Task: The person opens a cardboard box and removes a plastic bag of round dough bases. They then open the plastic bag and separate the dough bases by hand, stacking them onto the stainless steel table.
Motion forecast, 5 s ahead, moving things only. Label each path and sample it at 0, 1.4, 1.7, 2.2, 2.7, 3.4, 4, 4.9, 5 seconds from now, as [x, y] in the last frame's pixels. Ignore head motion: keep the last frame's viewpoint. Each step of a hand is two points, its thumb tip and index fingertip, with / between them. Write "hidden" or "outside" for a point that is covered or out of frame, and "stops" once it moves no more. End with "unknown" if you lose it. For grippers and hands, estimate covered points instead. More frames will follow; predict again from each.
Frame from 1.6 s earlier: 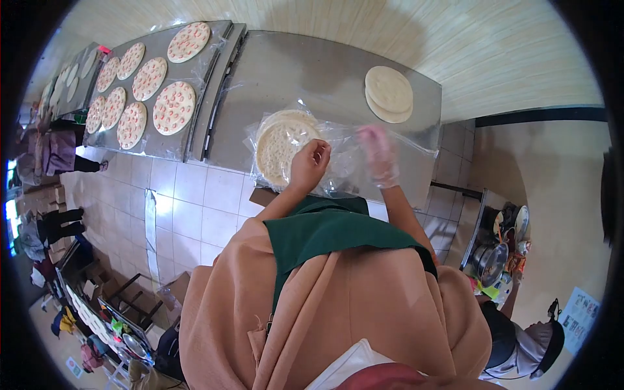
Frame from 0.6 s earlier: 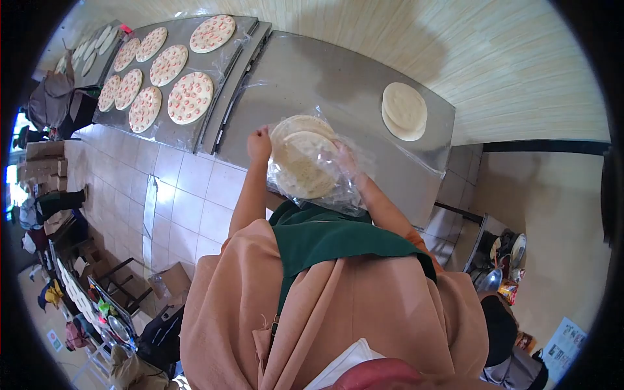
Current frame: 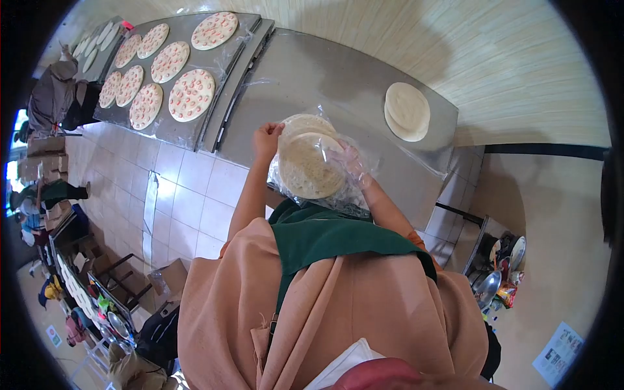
round dough base: [312, 166] [345, 169] [418, 147] [409, 105] stops
round dough base: hidden [307, 142] [307, 142] [307, 142] [304, 142] [377, 78] [322, 151] [302, 154] [302, 154]
clear plastic bag: hidden hidden hidden hidden [308, 144] [379, 82] [328, 155] [319, 155] [319, 155]
left hand: [281, 122]/[278, 129] [308, 161]/[293, 134] [315, 163]/[300, 135] [315, 163]/[300, 137] [292, 145]/[273, 132] [285, 137]/[267, 127] [294, 158]/[299, 152] [306, 138]/[302, 120] [307, 144]/[303, 124]
right hand: [328, 152]/[329, 140] [362, 162]/[367, 156] [433, 136]/[441, 134] [321, 126]/[322, 123] [306, 133]/[309, 131] [401, 68]/[405, 61] [351, 142]/[349, 132] [373, 133]/[379, 135] [364, 143]/[379, 151]

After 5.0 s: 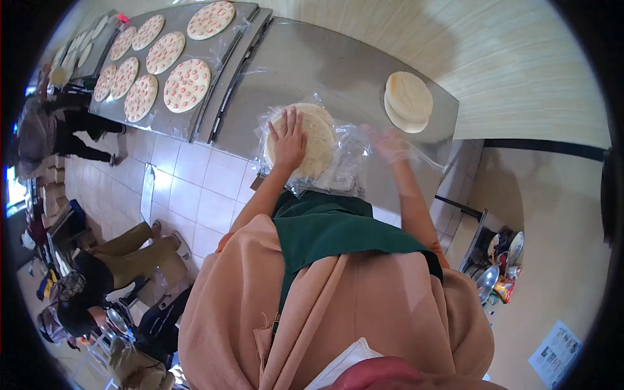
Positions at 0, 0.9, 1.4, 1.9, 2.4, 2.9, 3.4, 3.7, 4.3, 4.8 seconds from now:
round dough base: [299, 143] [299, 143] [300, 145] [298, 147] [311, 150] [382, 154] [408, 151] stops
round dough base: hidden hidden hidden hidden hidden [304, 132] [304, 132] [304, 132] [329, 96] [364, 84]
clear plastic bag: hidden hidden hidden hidden hidden hidden hidden [305, 131] [330, 99] [361, 82]
left hand: [305, 134]/[301, 114] [336, 148]/[331, 148] [306, 136]/[297, 128] [271, 112]/[267, 115] [291, 149]/[277, 129] [302, 150]/[285, 125] [304, 150]/[286, 125] [303, 151]/[285, 127] [301, 149]/[288, 125] [316, 155]/[311, 150]
right hand: [363, 134]/[378, 142] [382, 153]/[387, 154] [324, 139]/[329, 135] [318, 140]/[321, 128] [328, 150]/[332, 143] [403, 145]/[406, 140] [382, 137]/[385, 134] [310, 109]/[316, 106] [345, 83]/[357, 80] [411, 72]/[412, 74]

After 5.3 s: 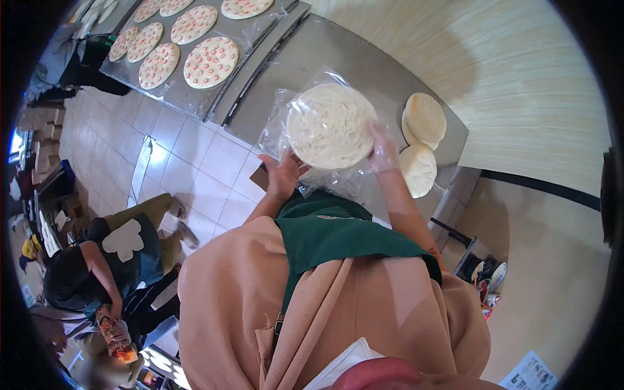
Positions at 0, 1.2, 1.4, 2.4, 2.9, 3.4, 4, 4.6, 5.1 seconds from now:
round dough base: [331, 127] [319, 137] [320, 139] [320, 139] [320, 139] [320, 139] [320, 145] [334, 150] [339, 151]
clear plastic bag: [333, 130] [332, 138] [331, 139] [336, 140] [339, 139] [342, 149] [332, 148] stops
left hand: [261, 154]/[300, 138] [296, 129]/[285, 114] [310, 132]/[307, 111] [317, 132]/[313, 110] [369, 152]/[364, 143] [364, 151]/[360, 150] [296, 119]/[285, 118] [297, 135]/[287, 132] [303, 149]/[293, 131]
right hand: [371, 122]/[365, 119] [341, 160]/[344, 158] [354, 131]/[362, 123] [400, 121]/[397, 122] [378, 147]/[369, 154] [368, 152]/[370, 145] [331, 141]/[336, 129] [350, 154]/[353, 145] [357, 146]/[360, 140]

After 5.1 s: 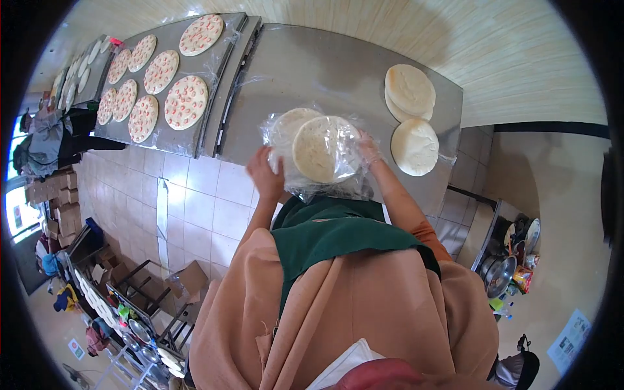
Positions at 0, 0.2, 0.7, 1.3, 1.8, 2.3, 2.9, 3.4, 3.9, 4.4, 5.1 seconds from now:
round dough base: [327, 149] [336, 151] [422, 143] [414, 168] stops
round dough base: hidden hidden [306, 136] [306, 136] [302, 138] [301, 139] [245, 161] [292, 147] [302, 141] [300, 140] [311, 145]
stack of wrapped dough bases: [298, 139] [298, 139] [298, 139] [298, 139] [304, 141] [303, 142] [246, 165] [292, 149] [296, 146] stops
pile of clear plastic bags: [329, 179] [329, 179] [329, 179] [329, 179] [325, 162] [324, 162] [337, 137] [347, 152] stops
clear plastic bag: hidden hidden hidden hidden hidden hidden [245, 164] [289, 151] [303, 149] [300, 147] [310, 151]
left hand: [285, 160]/[271, 146] [304, 155]/[290, 133] [307, 154]/[291, 132] [306, 154]/[294, 132] [278, 142]/[263, 137] [278, 139]/[262, 144] [226, 172]/[225, 167] [265, 148]/[269, 144] [268, 132]/[261, 132] [260, 127]/[256, 125] [278, 168]/[275, 169]
right hand: [344, 139]/[347, 132] [352, 141]/[356, 134] [408, 156]/[422, 148] [417, 180]/[422, 179] [325, 149]/[330, 121] [348, 159]/[360, 152] [366, 138]/[364, 133] [341, 115]/[339, 113] [310, 103]/[311, 100] [319, 112]/[323, 111] [340, 119]/[344, 120]

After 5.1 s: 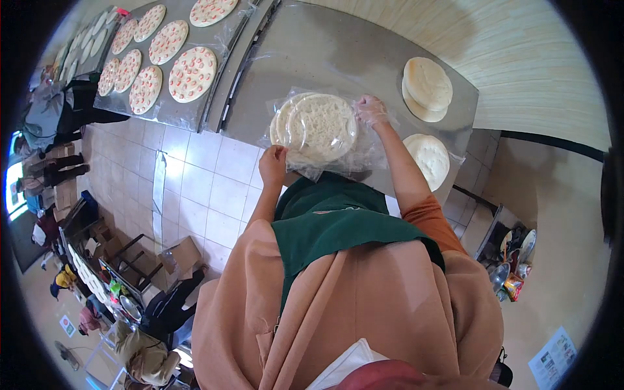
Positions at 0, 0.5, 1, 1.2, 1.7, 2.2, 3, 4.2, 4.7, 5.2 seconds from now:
round dough base: [322, 128] [312, 129] [319, 136] [322, 137] [314, 153] [325, 138] [328, 138] [335, 129] [334, 137] [359, 143]
clear plastic bag: [321, 135] [313, 138] [318, 141] [321, 141] [312, 149] [319, 137] [316, 136] [343, 143] [349, 148] [364, 153]
left hand: [286, 150]/[282, 150] [261, 144]/[261, 144] [286, 135]/[278, 133] [294, 140]/[289, 134] [283, 155]/[280, 146] [277, 154]/[275, 149] [248, 134]/[252, 138] [338, 122]/[327, 109] [362, 146]/[361, 143] [396, 184]/[399, 149]
right hand: [355, 105]/[358, 106] [353, 118]/[355, 119] [321, 105]/[330, 101] [309, 97]/[318, 93] [311, 96]/[315, 101] [332, 90]/[341, 101] [350, 91]/[359, 105] [359, 150]/[363, 149] [367, 172]/[369, 159] [357, 149]/[352, 127]

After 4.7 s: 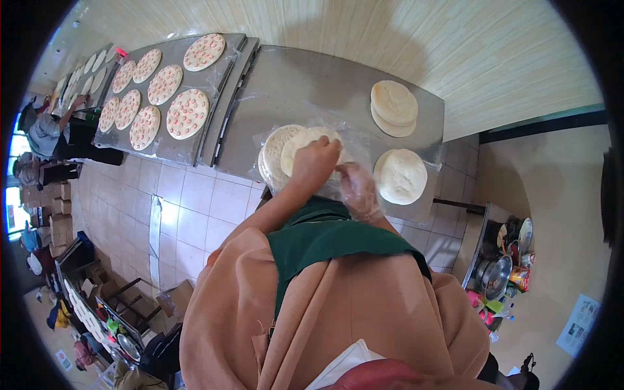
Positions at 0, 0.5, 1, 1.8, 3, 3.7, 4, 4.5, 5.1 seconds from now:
round dough base: [312, 154] [334, 153] [347, 164] [394, 155] [403, 165] stops
round dough base: [285, 153] [285, 153] [285, 153] [285, 153] [293, 155] [350, 158] [333, 170] [303, 169] [290, 156]
clear plastic bag: [325, 158] [335, 156] [343, 166] [301, 175] [204, 206] [213, 159] [288, 138] hidden hidden
clear plastic bag: [282, 156] [282, 156] [282, 156] [282, 156] [295, 159] [350, 161] [337, 175] [307, 171] [296, 154]
left hand: [334, 154]/[334, 151] [362, 169]/[358, 138] [311, 131]/[316, 137] [284, 153]/[280, 157] [183, 208]/[188, 211] [245, 156]/[241, 150] [286, 139]/[303, 135] [249, 137]/[264, 147] [237, 132]/[252, 142]
right hand: [344, 177]/[343, 166] [331, 158]/[326, 143] [359, 171]/[361, 161] [421, 159]/[425, 150] [310, 153]/[320, 149] [354, 150]/[350, 139] [353, 140]/[347, 129] [335, 159]/[340, 153] [407, 123]/[398, 110]

